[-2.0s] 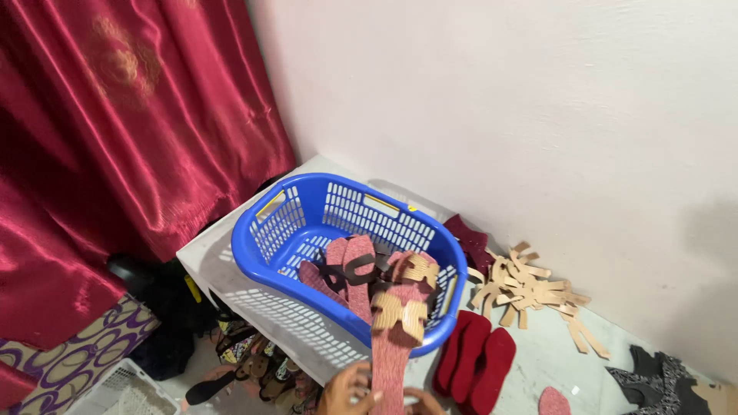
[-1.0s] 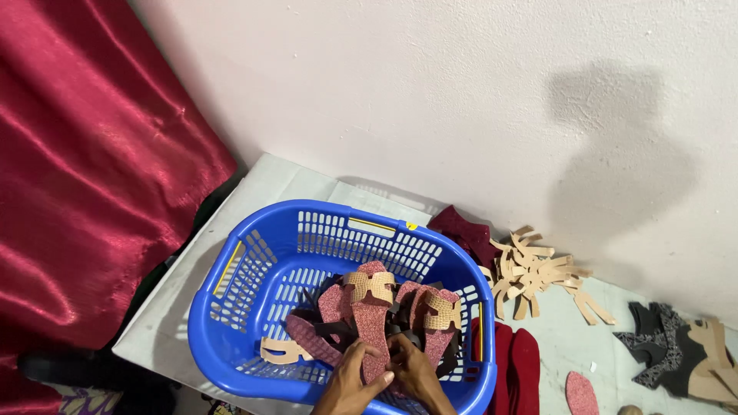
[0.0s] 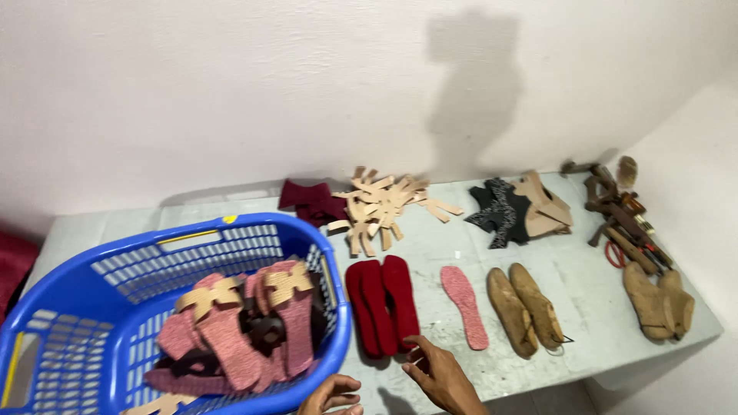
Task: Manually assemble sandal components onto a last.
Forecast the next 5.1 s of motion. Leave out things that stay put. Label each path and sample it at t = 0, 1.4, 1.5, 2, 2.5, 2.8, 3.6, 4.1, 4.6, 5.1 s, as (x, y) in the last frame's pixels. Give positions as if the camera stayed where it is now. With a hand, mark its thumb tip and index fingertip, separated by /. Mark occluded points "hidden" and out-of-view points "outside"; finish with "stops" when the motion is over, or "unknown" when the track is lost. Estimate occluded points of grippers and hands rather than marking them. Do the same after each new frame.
pink patterned insole: (465, 305) (458, 309) (459, 307) (463, 303) (475, 300) (474, 297) (474, 266) (469, 257) (474, 248) (490, 214)
wooden shoe last with black cord: (537, 305) (537, 305) (537, 305) (537, 305) (525, 305) (520, 307) (490, 273) (485, 272) (490, 268) (494, 246)
left hand: (359, 407)/(355, 386) (460, 327)/(448, 323) (459, 327)/(442, 319) (456, 319)/(452, 312) (469, 317)/(460, 305) (468, 316)/(457, 300) (485, 290)/(463, 275) (487, 278)/(468, 272) (530, 288)/(467, 259) (517, 262)/(446, 230)
right hand: (404, 365)/(406, 341) (461, 336)/(463, 324) (463, 332)/(464, 323) (515, 311)/(513, 299) (521, 319)/(535, 303) (516, 320)/(539, 302) (494, 295)/(498, 277) (485, 300)/(498, 274) (485, 302)/(503, 266) (526, 286)/(525, 250)

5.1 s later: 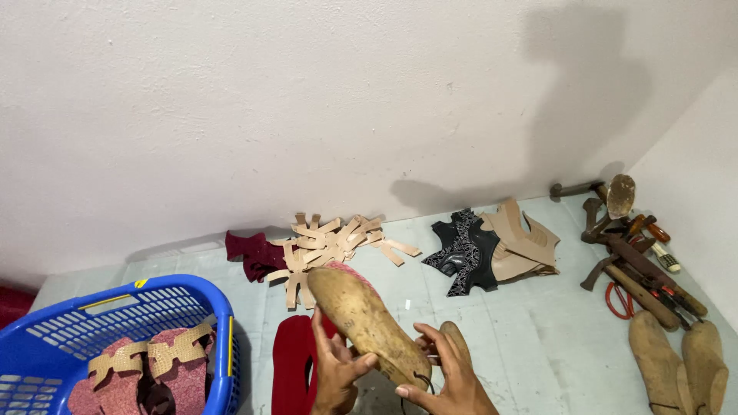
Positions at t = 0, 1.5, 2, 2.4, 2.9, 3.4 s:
pink patterned insole: (360, 285) (372, 322) (325, 295) (367, 313) (361, 306) (371, 312)
wooden shoe last with black cord: (367, 326) (341, 330) (331, 331) (362, 349) (352, 342) (386, 357)
left hand: (377, 356)/(322, 302) (300, 328)/(321, 309) (306, 339)/(316, 314) (327, 350)/(333, 328) (358, 364)/(299, 314) (391, 384)/(354, 327)
right hand: (396, 385)/(417, 327) (408, 368)/(405, 367) (411, 341)/(409, 344) (403, 348)/(397, 350) (402, 371)/(400, 369) (378, 374)/(407, 293)

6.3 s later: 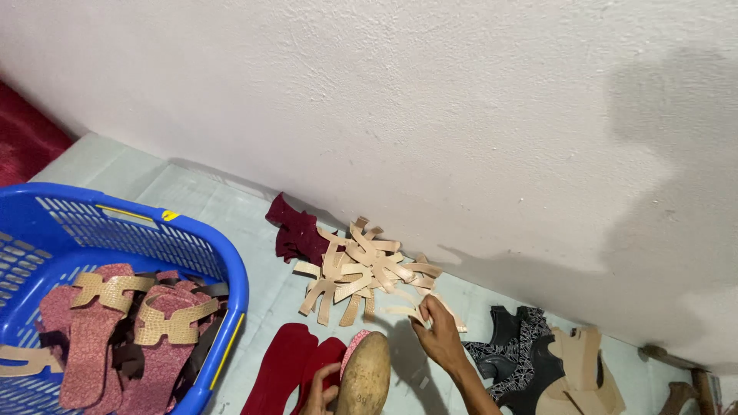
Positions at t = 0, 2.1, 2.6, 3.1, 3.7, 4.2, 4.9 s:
pink patterned insole: (351, 349) (434, 404) outside outside outside outside outside
wooden shoe last with black cord: (364, 378) outside outside outside outside outside outside
beige H-shaped strap: (417, 310) outside outside outside outside outside outside
right hand: (412, 323)/(428, 319) outside/(465, 398) outside outside outside outside outside

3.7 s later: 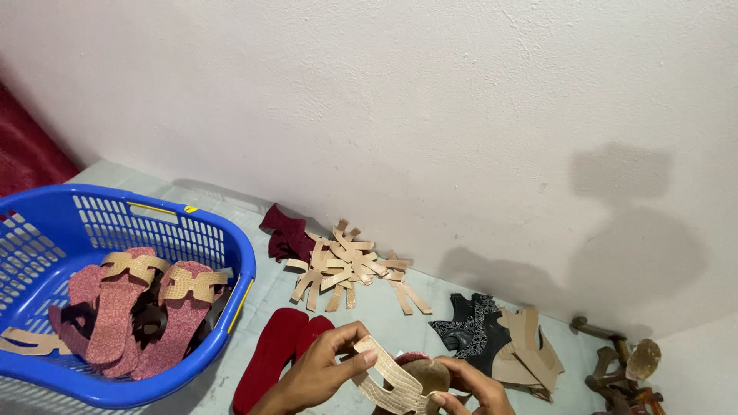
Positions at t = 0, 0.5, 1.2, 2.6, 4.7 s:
pink patterned insole: (406, 360) (404, 376) (395, 380) (393, 354) (395, 393)
wooden shoe last with black cord: (417, 386) (417, 395) (409, 397) (400, 382) (374, 385)
beige H-shaped strap: (392, 383) (385, 394) (380, 402) (393, 402) (328, 382)
left hand: (375, 355)/(373, 359) (382, 356)/(381, 363) (388, 389)/(387, 386) (405, 377)/(396, 363) outside
right hand: (435, 389)/(435, 361) (431, 405)/(425, 370) (421, 406)/(414, 371) (413, 389)/(413, 352) outside/(432, 383)

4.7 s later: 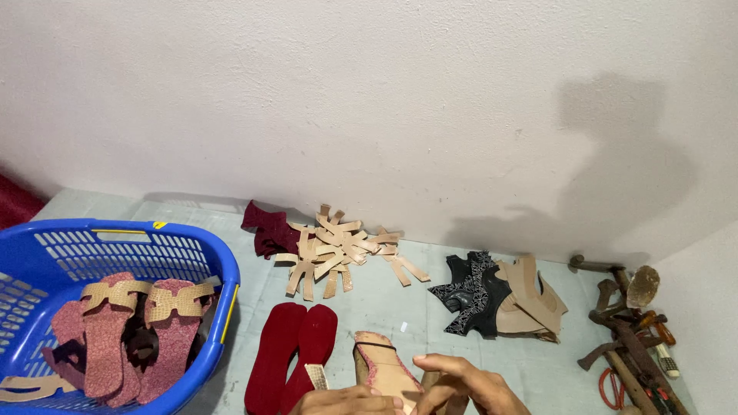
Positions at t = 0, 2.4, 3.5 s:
pink patterned insole: (386, 375) (381, 405) hidden
wooden shoe last with black cord: (364, 371) hidden (391, 404)
beige H-shaped strap: (317, 378) hidden (368, 392)
left hand: outside/(387, 403) (354, 403)/(353, 402) (368, 405)/(368, 363)
right hand: (437, 410)/(424, 357) (432, 394)/(414, 346) (390, 404)/(381, 337)

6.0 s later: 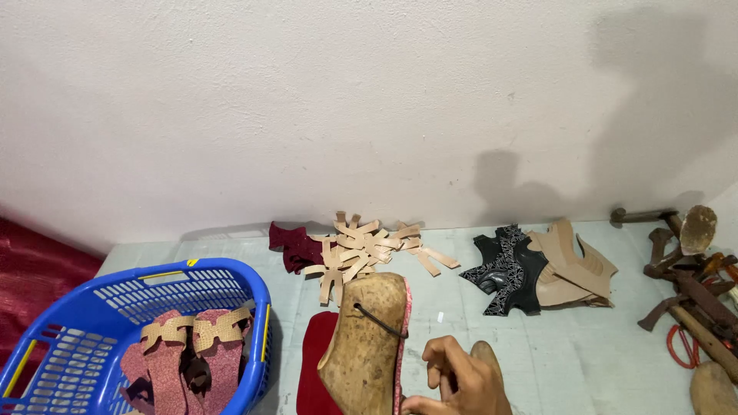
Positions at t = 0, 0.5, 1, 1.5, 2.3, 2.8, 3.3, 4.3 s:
pink patterned insole: hidden (416, 336) (413, 376) outside (393, 379) (404, 408) outside (413, 410)
wooden shoe last with black cord: hidden (380, 338) (434, 392) (427, 398) (413, 409) outside outside outside
beige H-shaped strap: hidden hidden (360, 408) outside outside outside outside outside
right hand: (404, 404)/(429, 364) (411, 382)/(447, 362) (480, 364)/(473, 356) (486, 407)/(471, 391) (492, 368)/(487, 338) outside/(420, 413) outside outside

